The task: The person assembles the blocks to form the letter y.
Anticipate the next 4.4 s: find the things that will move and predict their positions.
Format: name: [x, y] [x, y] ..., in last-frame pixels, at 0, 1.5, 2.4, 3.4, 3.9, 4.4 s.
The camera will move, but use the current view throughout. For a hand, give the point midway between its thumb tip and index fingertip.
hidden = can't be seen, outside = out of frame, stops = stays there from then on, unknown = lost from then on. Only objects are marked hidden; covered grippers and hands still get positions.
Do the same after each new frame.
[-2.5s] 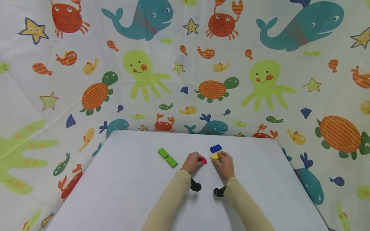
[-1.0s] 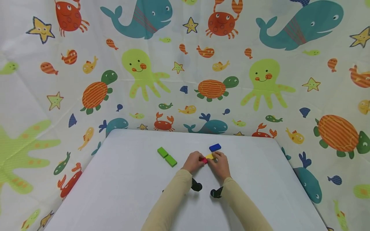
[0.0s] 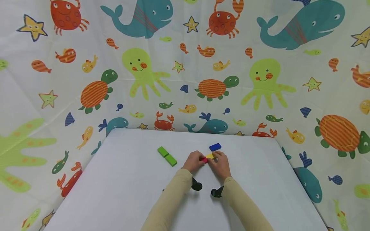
right hand: [207, 156] [207, 157] [210, 152] [213, 147] stops

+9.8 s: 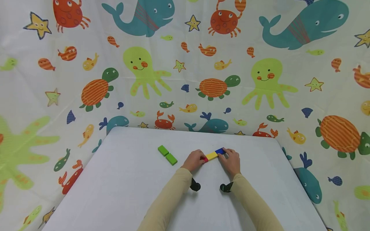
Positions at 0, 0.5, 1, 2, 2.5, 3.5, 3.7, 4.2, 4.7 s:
green rectangular block: [171, 158] [171, 158] [171, 158] [171, 158] [171, 158] [174, 159] [175, 159] [181, 156] [184, 155]
left hand: [203, 161] [203, 161] [203, 161] [175, 154] [166, 158] [172, 160] [174, 161] [179, 157] [183, 156]
right hand: [218, 152] [218, 153] [218, 152] [212, 156] [204, 158] stops

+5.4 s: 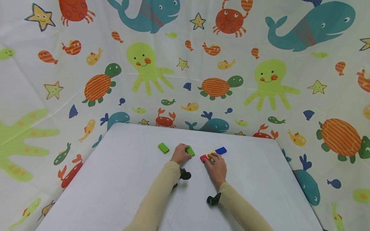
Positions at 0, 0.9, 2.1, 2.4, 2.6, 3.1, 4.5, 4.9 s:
green rectangular block: [190, 151] [196, 149] [200, 150] stops
left hand: [187, 152] [192, 149] [197, 151] [197, 151] [197, 151] [196, 151] [162, 148] [163, 149]

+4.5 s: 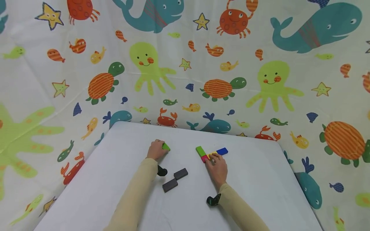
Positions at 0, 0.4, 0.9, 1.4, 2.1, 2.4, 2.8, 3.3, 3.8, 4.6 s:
green rectangular block: [165, 148] [167, 148] [174, 146] [179, 146] [182, 147] [183, 146] [185, 146] [186, 146] [188, 145] [189, 145]
left hand: [163, 147] [164, 148] [172, 147] [177, 147] [179, 147] [180, 147] [182, 147] stops

